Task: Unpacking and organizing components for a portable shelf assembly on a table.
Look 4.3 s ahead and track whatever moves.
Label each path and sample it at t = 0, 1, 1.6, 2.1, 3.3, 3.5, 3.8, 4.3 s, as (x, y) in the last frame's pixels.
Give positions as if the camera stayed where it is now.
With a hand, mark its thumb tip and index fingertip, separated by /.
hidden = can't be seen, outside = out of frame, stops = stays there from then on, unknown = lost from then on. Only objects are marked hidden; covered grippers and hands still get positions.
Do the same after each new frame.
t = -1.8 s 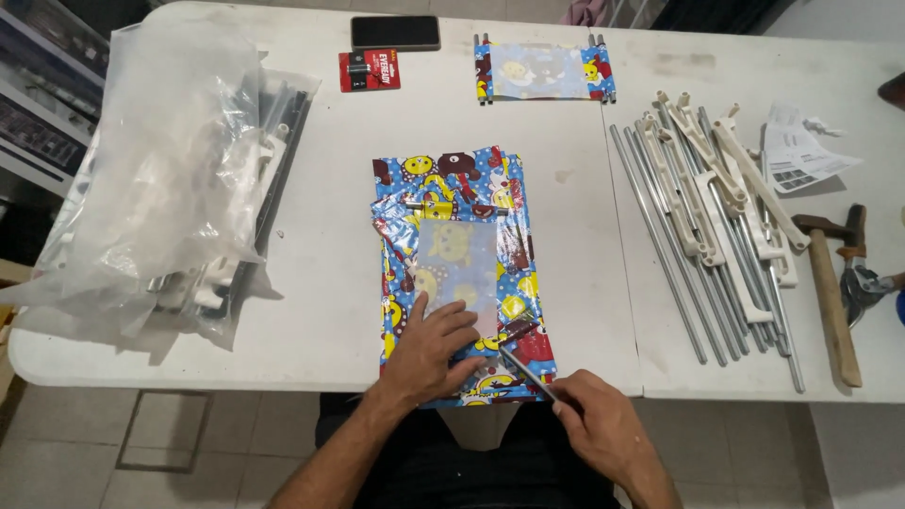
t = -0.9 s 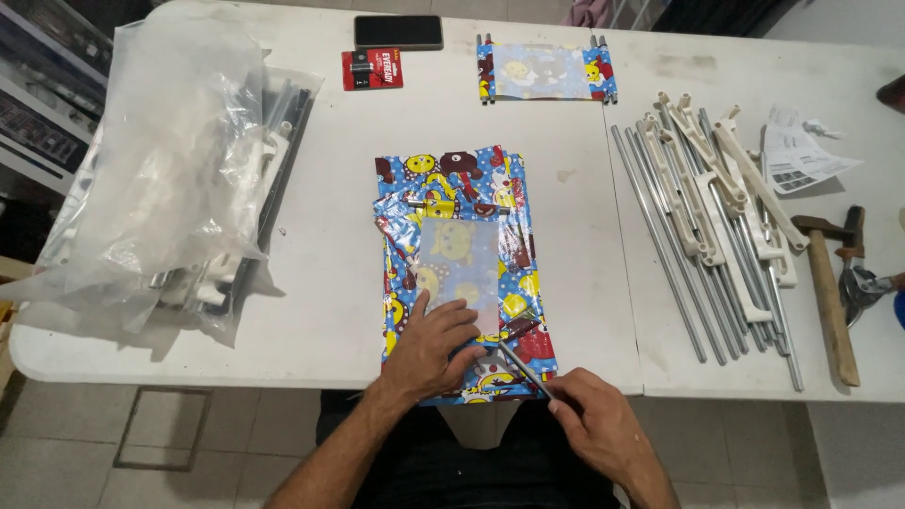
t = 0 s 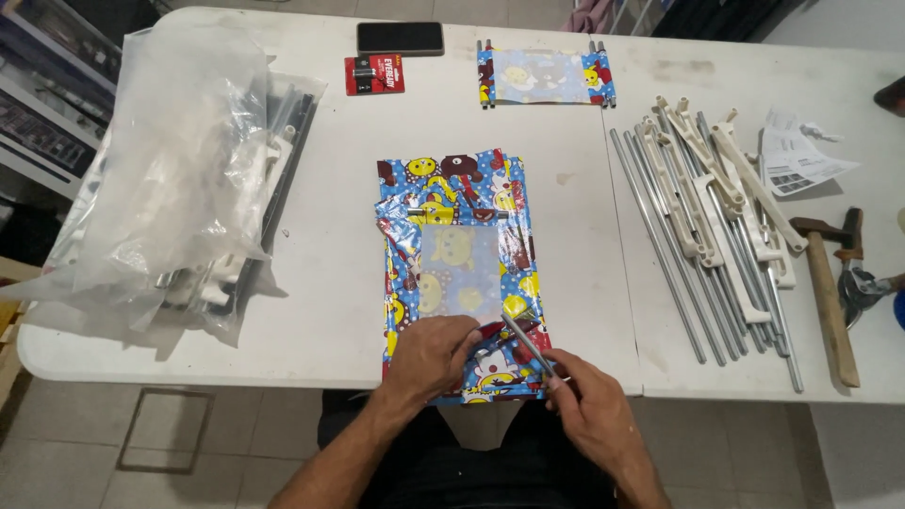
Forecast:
small cartoon-print fabric panel: (461, 276) (461, 276) (464, 279) (461, 281) (472, 284) (477, 279) (522, 266) (469, 45)
short metal rod: (529, 346) (528, 359) (528, 353) (525, 357) hidden hidden (569, 271) outside
left hand: (479, 333)/(470, 340) (483, 339)/(478, 333) (480, 346)/(482, 328) (486, 349)/(488, 337) (527, 358)/(511, 354) (531, 331)/(510, 329) (515, 274)/(509, 263) (506, 322)/(506, 312)
right hand: (555, 379)/(546, 353) (552, 390)/(543, 364) (564, 377)/(543, 351) (564, 379)/(542, 353) (522, 315)/(510, 322) (536, 301)/(538, 285) (547, 273)/(553, 248) (488, 7)/outside

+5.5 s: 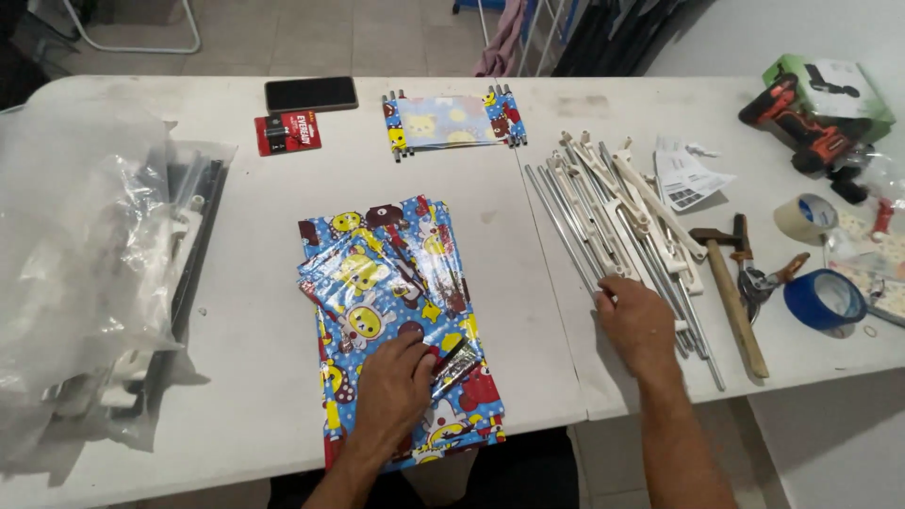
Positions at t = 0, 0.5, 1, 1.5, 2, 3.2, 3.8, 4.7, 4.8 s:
bunch of short metal rods: hidden hidden hidden hidden hidden (568, 195) (568, 202) (421, 249) (416, 253)
white plastic connector bar: (585, 215) (585, 215) (585, 215) (559, 222) stops
left hand: (435, 360)/(431, 347) (447, 367)/(434, 342) stops
right hand: (602, 294)/(603, 285) (612, 304)/(613, 298) (623, 252)/(612, 252) (582, 208)/(591, 209) (608, 206)/(606, 212) (589, 219)/(591, 223) (585, 227)/(597, 230) (444, 233)/(461, 254) (481, 210)/(485, 222)

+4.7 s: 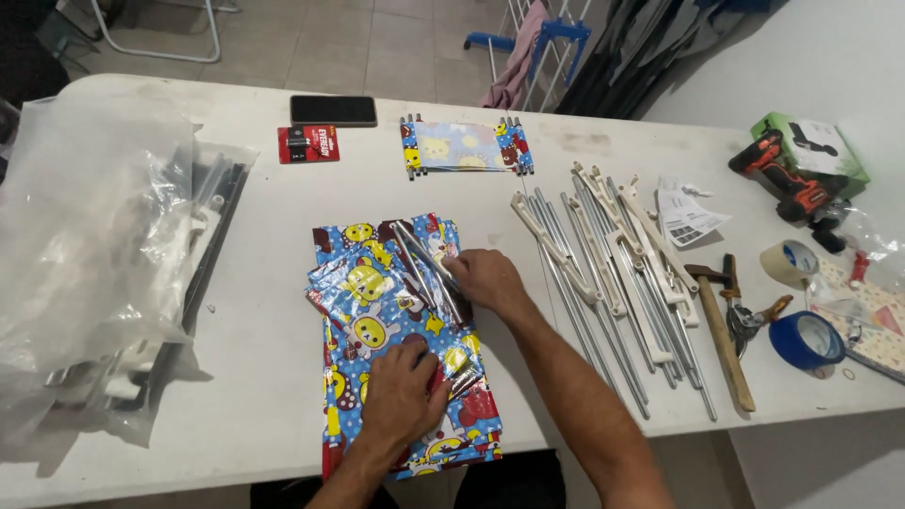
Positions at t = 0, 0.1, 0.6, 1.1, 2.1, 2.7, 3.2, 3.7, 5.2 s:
small cartoon-print fabric panel: (378, 314) (378, 314) (378, 314) (378, 314) (385, 334) (382, 328) (386, 330) (383, 337) (405, 393)
short metal rod: hidden hidden hidden hidden (448, 365) (424, 379) (428, 389) (442, 396) (415, 300)
left hand: (450, 383)/(437, 360) (450, 383)/(437, 360) (450, 385)/(436, 360) (450, 383)/(436, 359) (382, 400)/(382, 392) (385, 392)/(383, 375) (393, 394)/(387, 377) (419, 412)/(405, 387) (413, 317)/(414, 315)
right hand: (449, 252)/(464, 274) (486, 233)/(489, 244) (559, 241)/(567, 238) (583, 223)/(581, 231) (437, 380)/(441, 378) (440, 396)/(430, 384) (447, 406)/(434, 392) (458, 408)/(446, 396) (456, 315)/(462, 295)

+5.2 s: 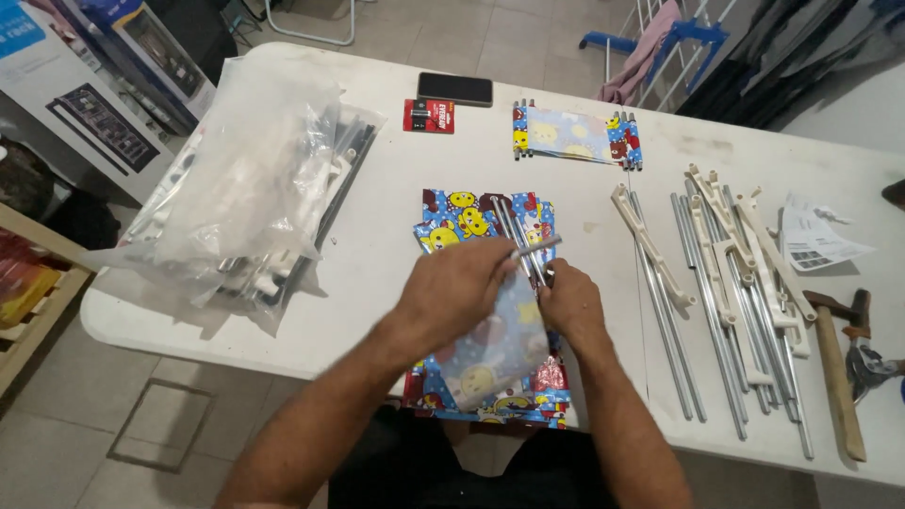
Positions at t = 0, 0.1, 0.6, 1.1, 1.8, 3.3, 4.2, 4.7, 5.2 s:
small cartoon-print fabric panel: (488, 339) (488, 345) (453, 306) (458, 300) (454, 303) (458, 306) (461, 304) (461, 307) (462, 314)
short metal rod: (518, 252) (493, 237) (450, 243) (456, 242) (458, 243) (467, 252) (469, 249) (468, 249) (466, 259)
short metal rod: (534, 263) (539, 264) (574, 293) (558, 380) (537, 368) (536, 348) (538, 359) (544, 339) (540, 345)
left hand: (515, 265)/(512, 267) (489, 250)/(491, 247) (505, 379)/(498, 350) (495, 378)/(492, 373) (481, 377)/(478, 374) (482, 359)/(482, 348) (504, 368)/(494, 353) (507, 359)/(505, 346) (519, 361)/(519, 352)
right hand: (541, 289)/(549, 272) (547, 297)/(555, 275) (591, 336)/(572, 341) (582, 432)/(565, 406) (564, 421)/(549, 394) (571, 392)/(555, 366) (571, 400)/(550, 380) (578, 364)/(562, 352) (536, 361)/(535, 338)

